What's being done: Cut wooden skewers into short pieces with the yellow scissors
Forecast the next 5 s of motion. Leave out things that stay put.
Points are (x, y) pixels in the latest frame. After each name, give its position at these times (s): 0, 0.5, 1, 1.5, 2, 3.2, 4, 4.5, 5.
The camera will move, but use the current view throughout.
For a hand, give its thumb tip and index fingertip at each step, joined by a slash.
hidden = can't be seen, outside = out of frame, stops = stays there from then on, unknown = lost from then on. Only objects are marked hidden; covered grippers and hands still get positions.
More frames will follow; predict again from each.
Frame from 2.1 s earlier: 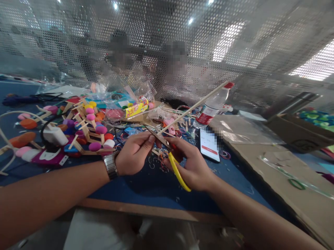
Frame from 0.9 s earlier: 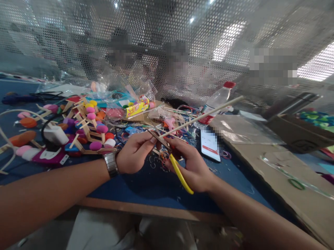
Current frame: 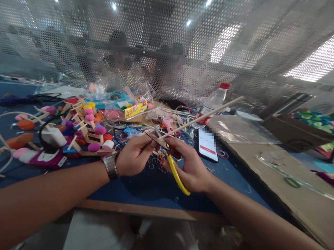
long wooden skewer: (200, 119) (191, 108) (200, 123) (204, 125) (187, 113) (182, 114) (181, 116) (181, 115) (186, 122)
left hand: (161, 142)/(161, 152) (158, 138)/(154, 152) (164, 146)/(161, 158) (165, 148)/(159, 162) (161, 141)/(161, 150) (156, 137)/(160, 149) (156, 136)/(158, 150) (157, 137)/(159, 145) (159, 141)/(160, 151)
right hand: (162, 161)/(159, 142) (163, 162)/(158, 144) (161, 166)/(159, 149) (169, 163)/(161, 155) (168, 158)/(160, 149) (159, 161)/(158, 146) (161, 161)/(157, 155) (163, 158)/(158, 154) (162, 160)/(158, 151)

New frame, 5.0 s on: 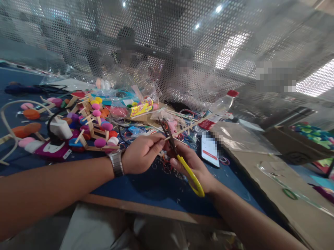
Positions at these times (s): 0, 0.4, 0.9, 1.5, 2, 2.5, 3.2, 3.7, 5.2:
yellow-handled scissors: (177, 155) (178, 158) (180, 156) (178, 154) (178, 155) (178, 155) (182, 150) (183, 151) (177, 151)
long wooden skewer: (195, 124) (195, 125) (192, 115) (193, 119) (195, 116) (196, 117) (191, 118) (190, 117) (175, 112)
left hand: (166, 141)/(166, 151) (168, 144)/(167, 154) (166, 139)/(163, 150) (167, 138)/(165, 151) (166, 140)/(165, 151) (169, 137)/(165, 150) (165, 136)/(165, 146) (165, 136)/(166, 146) (165, 131)/(164, 137)
right hand: (168, 160)/(162, 151) (169, 160)/(167, 152) (173, 165)/(168, 159) (169, 159)/(167, 152) (175, 160)/(168, 151) (171, 160)/(165, 151) (170, 154)/(166, 147) (177, 160)/(168, 153) (173, 158)/(165, 152)

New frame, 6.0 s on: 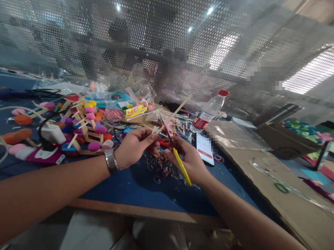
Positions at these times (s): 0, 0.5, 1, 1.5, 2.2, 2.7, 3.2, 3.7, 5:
yellow-handled scissors: (174, 149) (192, 142) (186, 145) (184, 145) (183, 145) (182, 144) (182, 145) (182, 145) (187, 145)
long wooden skewer: (174, 114) (185, 139) (179, 142) (177, 141) (175, 143) (175, 142) (175, 143) (174, 144) (165, 124)
left hand: (163, 136)/(157, 140) (169, 153)/(161, 157) (172, 162)/(162, 167) (172, 163)/(164, 163) (173, 164)/(163, 164) (172, 163)/(164, 164) (173, 164)/(163, 164) (172, 164)/(164, 164) (169, 147)/(159, 149)
right hand: (162, 152)/(164, 143) (180, 140)/(181, 138) (171, 145)/(172, 144) (170, 144)/(171, 143) (168, 145)/(169, 144) (168, 145)/(169, 144) (168, 146)/(169, 145) (168, 146)/(169, 145) (173, 147)/(175, 136)

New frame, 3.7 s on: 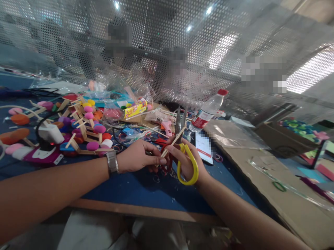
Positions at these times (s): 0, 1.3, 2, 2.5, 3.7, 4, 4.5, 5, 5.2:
yellow-handled scissors: (181, 144) (186, 144) (181, 152) (182, 155) (181, 156) (180, 154) (176, 150) stops
long wooden skewer: (173, 143) (164, 123) (167, 133) (167, 134) (166, 137) (167, 134) (168, 127) (170, 128) (172, 129)
left hand: (171, 164)/(163, 163) (168, 146)/(158, 148) (169, 153)/(160, 155) (168, 154)/(157, 157) (165, 154)/(156, 158) (165, 151)/(157, 153) (162, 135)/(156, 146) (161, 138)/(155, 148) (164, 139)/(159, 149)
right hand: (167, 145)/(168, 144) (172, 146)/(175, 136) (173, 161)/(170, 159) (173, 164)/(166, 158) (175, 162)/(168, 161) (173, 159)/(165, 155) (166, 154)/(161, 148) (164, 155)/(162, 151) (165, 157)/(162, 153)

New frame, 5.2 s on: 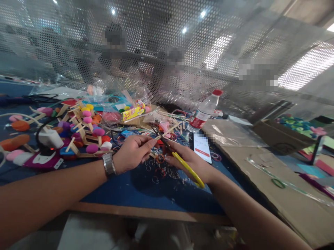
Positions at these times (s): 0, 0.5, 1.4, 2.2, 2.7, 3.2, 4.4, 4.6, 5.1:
yellow-handled scissors: (173, 153) (174, 156) (175, 161) (175, 156) (175, 156) (175, 156) (174, 154) (174, 154) (173, 158)
long wooden skewer: (169, 131) (171, 131) (174, 136) (172, 131) (172, 130) (172, 132) (168, 132) (170, 130) (171, 132)
left hand: (161, 141)/(157, 150) (160, 141)/(153, 152) (165, 145)/(161, 155) (162, 139)/(160, 150) (161, 138)/(159, 150) (163, 141)/(157, 152) (151, 133)/(146, 139) (159, 141)/(156, 141) (156, 142)/(148, 154)
right hand: (163, 158)/(161, 154) (169, 163)/(171, 161) (164, 165)/(160, 157) (166, 165)/(163, 160) (166, 164)/(164, 159) (165, 166)/(163, 162) (162, 157)/(168, 159) (161, 158)/(167, 160) (160, 163)/(168, 165)

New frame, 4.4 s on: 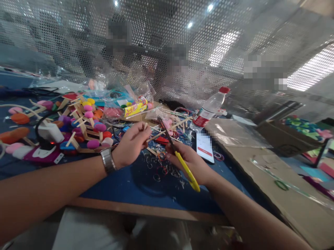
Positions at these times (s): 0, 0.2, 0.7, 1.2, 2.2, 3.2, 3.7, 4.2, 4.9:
yellow-handled scissors: (176, 152) (176, 152) (175, 156) (175, 155) (176, 158) (179, 160) (179, 161) (178, 160) (170, 147)
long wooden skewer: (171, 129) (173, 128) (174, 129) (173, 129) (174, 130) (182, 137) (182, 137) (180, 134) (168, 121)
left hand: (154, 130)/(148, 136) (161, 138)/(159, 138) (159, 139)/(149, 151) (159, 139)/(149, 153) (161, 138)/(152, 157) (169, 143)/(169, 159) (169, 145)/(168, 159) (166, 142)/(168, 154) (158, 128)/(155, 142)
right hand: (164, 155)/(170, 157) (163, 156)/(169, 158) (161, 161)/(170, 163) (164, 161)/(169, 161) (170, 165)/(166, 161) (164, 168)/(162, 158) (166, 166)/(166, 161) (167, 164)/(165, 160) (163, 157)/(162, 141)

